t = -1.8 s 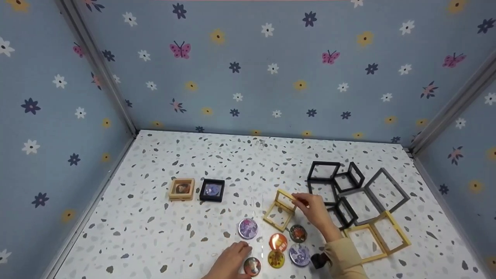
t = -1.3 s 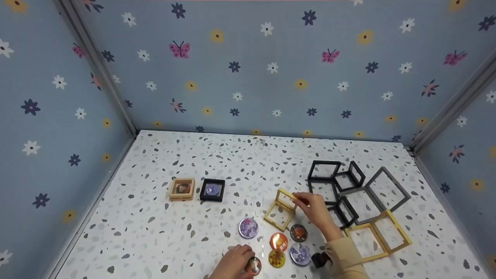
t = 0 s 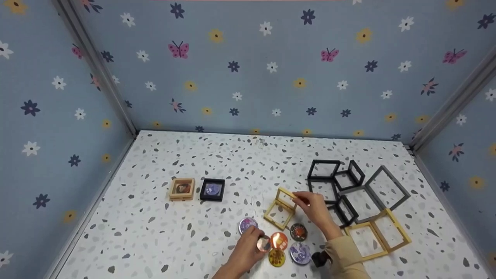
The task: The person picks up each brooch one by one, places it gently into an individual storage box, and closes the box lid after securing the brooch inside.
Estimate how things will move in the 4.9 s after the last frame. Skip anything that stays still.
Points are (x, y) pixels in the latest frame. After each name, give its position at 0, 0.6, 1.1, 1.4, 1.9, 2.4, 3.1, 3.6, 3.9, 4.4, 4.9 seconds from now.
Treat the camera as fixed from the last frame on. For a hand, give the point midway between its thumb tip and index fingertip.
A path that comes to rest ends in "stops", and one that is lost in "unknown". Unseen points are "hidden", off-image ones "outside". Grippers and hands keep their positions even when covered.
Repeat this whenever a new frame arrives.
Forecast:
round portrait brooch: (263, 243) (271, 224) (275, 216) (277, 213) stops
left hand: (261, 240) (268, 220) (270, 211) (272, 209) (272, 209) (272, 209) (265, 215) stops
right hand: (287, 193) (287, 193) (287, 193) (287, 193) (287, 194) (287, 193) (287, 194) (286, 197) (281, 205) (275, 216) (273, 220)

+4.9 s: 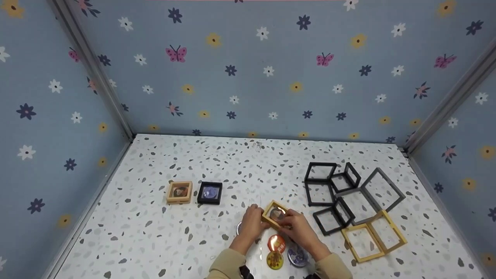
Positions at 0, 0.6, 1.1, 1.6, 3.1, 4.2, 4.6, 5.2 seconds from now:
small yellow frame box: (276, 215) (276, 214) (278, 214) (279, 214) (259, 207) (244, 198) (239, 196) (237, 196)
round portrait brooch: (277, 215) (277, 215) (278, 214) (279, 214) (260, 207) (245, 198) (240, 196) (238, 196)
small black frame box: (334, 216) (334, 216) (334, 216) (334, 216) (334, 217) (321, 222) (316, 224) (313, 225)
left hand: (262, 217) (261, 214) (268, 214) (270, 215) (253, 207) (237, 199) (232, 196) (230, 196)
right hand: (271, 222) (273, 222) (288, 218) (317, 211) (344, 211) (331, 216) (326, 217) (322, 218)

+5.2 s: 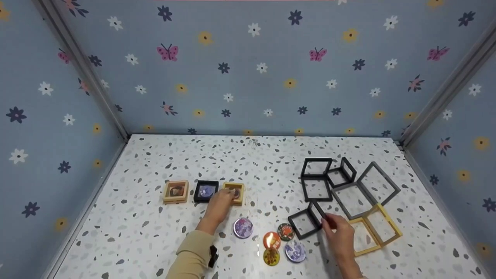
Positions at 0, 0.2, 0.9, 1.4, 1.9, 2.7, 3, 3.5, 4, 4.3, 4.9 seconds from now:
dark brooch with orange flower: (286, 232) (286, 232) (286, 232) (286, 232) (287, 231) (286, 232) (287, 231) (297, 225) (302, 223) stops
left hand: (227, 194) (226, 192) (244, 201) (267, 215) (279, 227) (280, 227) (281, 226) (291, 221) (296, 218) stops

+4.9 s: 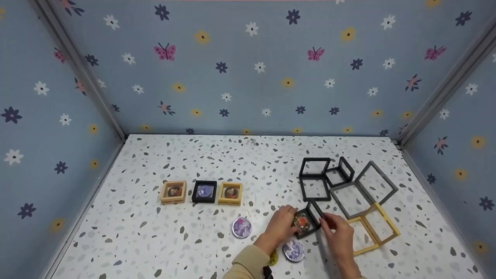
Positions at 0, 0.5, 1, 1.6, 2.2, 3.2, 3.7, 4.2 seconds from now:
left hand: (293, 216) (284, 218) stops
right hand: (316, 213) (315, 213) (306, 218) (296, 227) (294, 230) (313, 223) (356, 216) (391, 223)

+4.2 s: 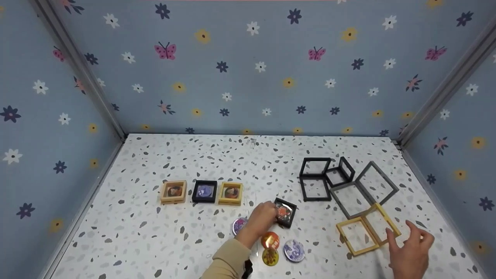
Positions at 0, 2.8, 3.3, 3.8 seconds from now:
large yellow frame box: (368, 230) (313, 224) stops
right hand: (391, 223) (323, 206) stops

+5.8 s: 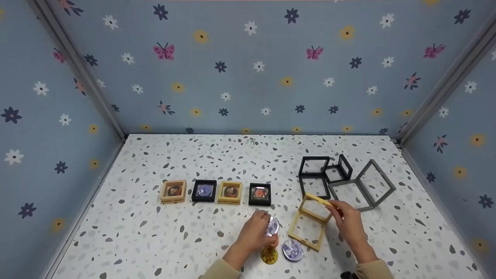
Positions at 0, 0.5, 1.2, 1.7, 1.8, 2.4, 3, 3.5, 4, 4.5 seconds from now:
round purple brooch: (270, 226) (295, 231) (309, 230) stops
left hand: (267, 222) (291, 226) (305, 225) (306, 226) (306, 225) (306, 223) (292, 229) stops
right hand: (322, 201) (322, 201) (322, 201) (323, 201) (322, 201) (322, 201) (322, 201) (322, 204) (317, 216) (310, 235)

